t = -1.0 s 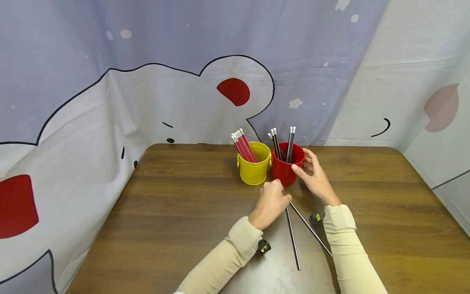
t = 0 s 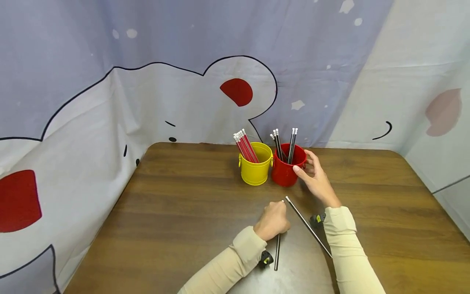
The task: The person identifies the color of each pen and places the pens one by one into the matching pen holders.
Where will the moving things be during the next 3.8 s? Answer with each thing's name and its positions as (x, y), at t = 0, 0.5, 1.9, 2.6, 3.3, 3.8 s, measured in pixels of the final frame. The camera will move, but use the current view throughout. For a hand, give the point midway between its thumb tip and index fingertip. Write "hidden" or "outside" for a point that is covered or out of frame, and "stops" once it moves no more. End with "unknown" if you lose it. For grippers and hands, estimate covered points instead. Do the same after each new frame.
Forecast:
black pencil with white eraser: (279, 234) (277, 230) (282, 182) (283, 182) (288, 152) (296, 122)
left hand: (282, 221) (280, 216) (282, 177) (282, 176) (287, 147) (293, 120)

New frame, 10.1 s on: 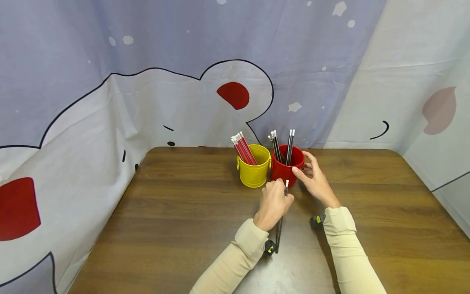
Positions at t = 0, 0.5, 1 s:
black pencil with white eraser: (281, 218) (286, 197) (287, 190)
left hand: (285, 194) (287, 177) (289, 174)

